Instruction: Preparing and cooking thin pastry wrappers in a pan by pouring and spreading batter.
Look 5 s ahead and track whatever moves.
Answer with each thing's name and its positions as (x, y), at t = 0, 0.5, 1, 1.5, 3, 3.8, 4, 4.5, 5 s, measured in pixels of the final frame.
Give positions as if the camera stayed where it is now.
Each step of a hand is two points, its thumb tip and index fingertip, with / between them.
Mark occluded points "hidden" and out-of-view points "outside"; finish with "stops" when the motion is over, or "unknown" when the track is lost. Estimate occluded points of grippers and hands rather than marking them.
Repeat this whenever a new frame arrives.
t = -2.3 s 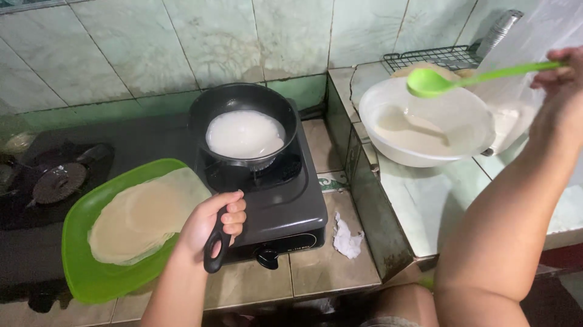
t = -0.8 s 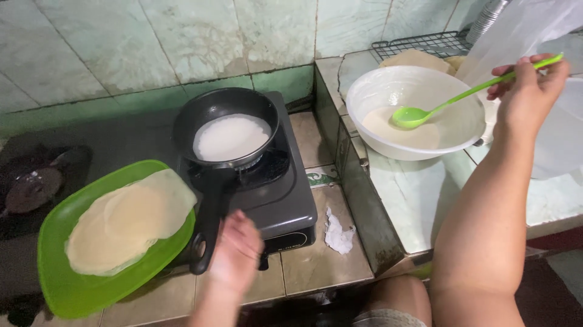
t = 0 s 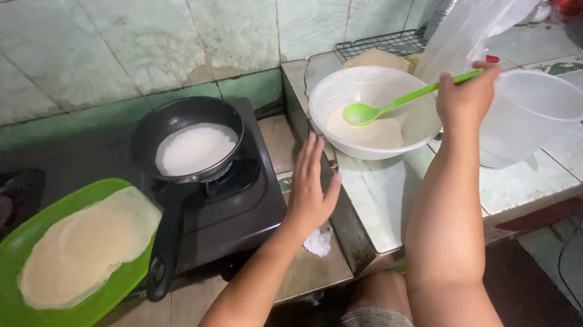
green plastic ladle: (407, 98) (431, 125) (404, 144) outside stops
thin cooked pastry wrapper: (96, 243) (96, 243) (96, 243) (67, 277) (60, 278) (60, 268) (62, 255) (23, 217) outside
left hand: (337, 173)/(320, 140) (189, 302)/(198, 284) (37, 291)/(37, 271) (64, 292)/(68, 274) (80, 298)/(79, 280) (62, 270)/(67, 261) (55, 244)/(61, 233) (3, 188)/(10, 179) outside
right hand: (446, 76)/(478, 66) (489, 101)/(497, 104) (452, 232)/(443, 224) (106, 326)/(101, 311) (109, 275)/(115, 274) (103, 254)/(106, 250) (104, 235)/(110, 235) (54, 186)/(59, 182) (8, 191)/(15, 187)

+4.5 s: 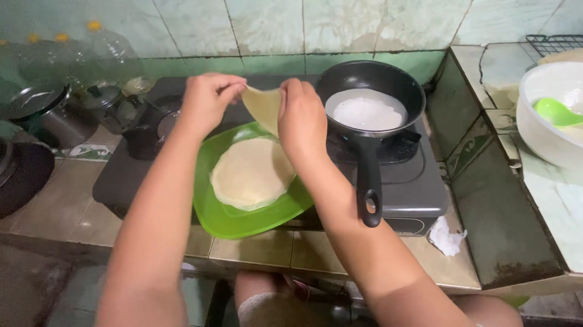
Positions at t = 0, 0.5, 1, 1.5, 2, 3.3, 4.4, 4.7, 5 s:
thin cooked pastry wrapper: (263, 106) (223, 100) (253, 167) (255, 168) (254, 169) (255, 178) (251, 172) (229, 169) (209, 173)
left hand: (239, 86)/(242, 81) (194, 93)/(194, 87) (225, 198)/(230, 190) (220, 159)/(216, 152) (224, 160)/(221, 159) (259, 147)/(276, 141) (248, 143)/(249, 139) (204, 142)/(208, 140) (179, 139)/(185, 134)
right hand: (284, 90)/(286, 89) (249, 87)/(252, 85) (274, 180)/(276, 179) (290, 151)/(292, 152) (285, 155)/(294, 159) (281, 155)/(281, 144) (272, 147)/(275, 143) (238, 148)/(241, 141) (217, 151)/(221, 147)

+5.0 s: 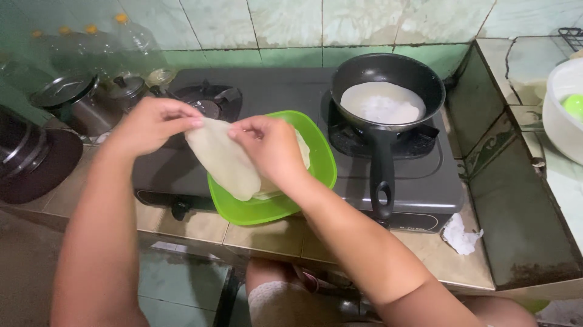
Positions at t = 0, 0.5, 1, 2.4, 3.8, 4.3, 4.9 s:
green plastic ladle: (574, 106) (574, 106) (574, 106) outside outside outside outside
white plastic batter bowl: (566, 111) (566, 111) (566, 111) outside outside stops
thin cooked pastry wrapper: (223, 157) (260, 159) (261, 163) (258, 129) stops
left hand: (195, 123)/(201, 119) (260, 123)/(261, 121) (245, 144)/(244, 145) (537, 78)/(518, 46) outside/(533, 69) stops
right hand: (231, 133)/(235, 130) (283, 132)/(287, 131) (295, 149)/(295, 144) outside outside outside outside

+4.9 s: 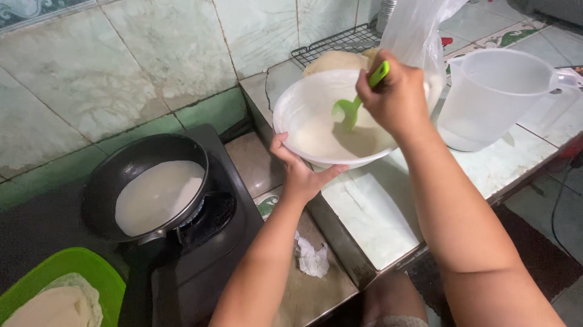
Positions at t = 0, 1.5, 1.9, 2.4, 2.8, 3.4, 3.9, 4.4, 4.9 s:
green plastic ladle: (360, 97) (359, 93) (398, 91) (358, 95) (375, 87) (358, 98) (381, 84) (353, 99) (378, 94)
right hand: (360, 70)/(377, 77) (371, 75)/(386, 66) (409, 51)/(422, 49) (369, 82)/(385, 65) (380, 71)/(404, 54) (366, 79)/(382, 66) (391, 58)/(407, 45) (369, 78)/(378, 67) (391, 68)/(402, 58)

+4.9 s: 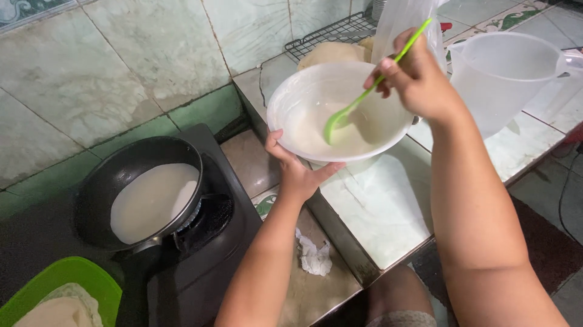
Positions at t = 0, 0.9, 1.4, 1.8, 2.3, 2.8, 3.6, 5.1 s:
green plastic ladle: (373, 86) (376, 91) (365, 74) (368, 70) (345, 87) (371, 87) (353, 88) (388, 88)
right hand: (386, 59)/(397, 49) (385, 63)/(399, 53) (388, 51)/(401, 41) (383, 54)/(407, 49) (359, 73)/(371, 64) (378, 64)/(391, 51) (360, 75)/(375, 67) (405, 40)/(400, 43)

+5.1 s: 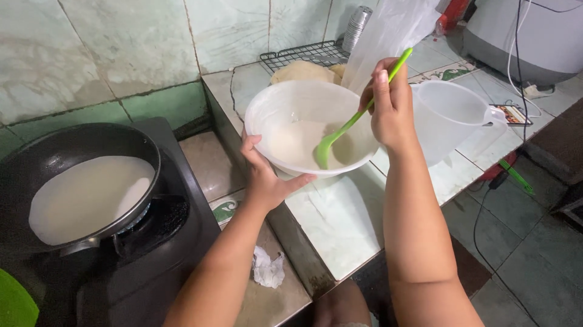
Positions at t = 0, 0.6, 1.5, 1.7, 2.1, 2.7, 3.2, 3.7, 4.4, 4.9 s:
green plastic ladle: (361, 111) (328, 108) (340, 111) (348, 101) (362, 92) (326, 109) (327, 116) (352, 110) (351, 106) (345, 115)
right hand: (380, 72)/(375, 74) (337, 95)/(336, 100) (366, 79)/(357, 88) (383, 70)/(372, 80) (399, 69)/(388, 73) (328, 100)/(337, 86) (344, 89)/(353, 82) (378, 75)/(377, 77) (354, 81)/(369, 77) (360, 85)/(368, 81)

